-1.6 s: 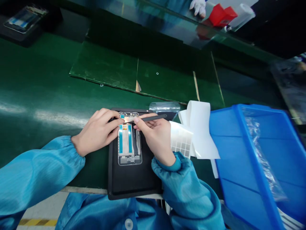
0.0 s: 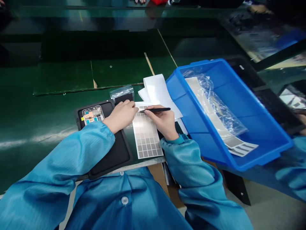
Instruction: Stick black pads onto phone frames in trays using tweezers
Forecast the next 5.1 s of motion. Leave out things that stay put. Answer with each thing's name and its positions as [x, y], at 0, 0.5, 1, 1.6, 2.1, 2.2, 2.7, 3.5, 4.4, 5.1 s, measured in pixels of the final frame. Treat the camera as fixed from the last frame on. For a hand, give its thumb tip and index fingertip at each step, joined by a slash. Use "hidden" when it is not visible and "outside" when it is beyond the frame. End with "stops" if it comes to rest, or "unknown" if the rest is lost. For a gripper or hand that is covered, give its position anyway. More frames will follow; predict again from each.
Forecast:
black tweezers: [156, 110] [156, 111] [156, 111] [153, 115] [129, 115] [127, 115] [111, 113] [107, 113] [107, 113] [111, 110]
small dark adhesive pad: [142, 112] [142, 112] [142, 112] [128, 120] [108, 122] [106, 122] [94, 118] [93, 119] [93, 119] [96, 115]
left hand: [134, 112]/[135, 112] [135, 113]/[136, 112] [133, 113]/[135, 112] [127, 118]/[128, 120] [107, 120]/[108, 122] [105, 119]/[107, 121] [83, 126]/[86, 125] [86, 127]/[89, 126] [86, 127]/[89, 123] [90, 129]/[96, 120]
right hand: [146, 110]/[147, 108] [146, 112]/[147, 110] [146, 111]/[147, 110] [139, 115]/[142, 114] [116, 117]/[120, 116] [114, 116]/[119, 116] [98, 115]/[104, 115] [95, 115]/[100, 117] [95, 116]/[100, 117] [100, 111]/[106, 112]

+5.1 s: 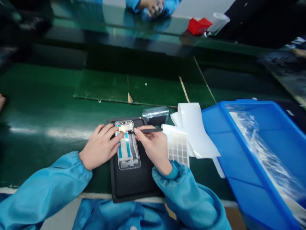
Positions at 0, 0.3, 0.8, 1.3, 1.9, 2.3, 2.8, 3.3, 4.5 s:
black tweezers: [147, 130] [149, 131] [150, 132] [150, 132] [161, 127] [153, 127] [150, 123] [151, 123] [151, 120]
black tray with phone frame: [135, 160] [135, 160] [135, 160] [135, 160] [121, 160] hidden hidden hidden hidden
small dark adhesive pad: [130, 132] [131, 132] [133, 132] [133, 132] [114, 125] hidden hidden hidden hidden
left hand: [119, 143]/[125, 135] [119, 143]/[123, 136] [117, 144]/[122, 140] [116, 142]/[124, 134] [92, 131]/[92, 116] [84, 113]/[85, 101] [142, 130]/[145, 129] [144, 125]/[144, 128] [145, 121]/[146, 122]
right hand: [136, 129]/[138, 130] [138, 129]/[140, 129] [138, 130]/[139, 131] [139, 130]/[139, 131] [151, 125]/[150, 125] [144, 128]/[143, 123] [147, 126]/[145, 124] [150, 125]/[146, 124] [147, 125]/[148, 120]

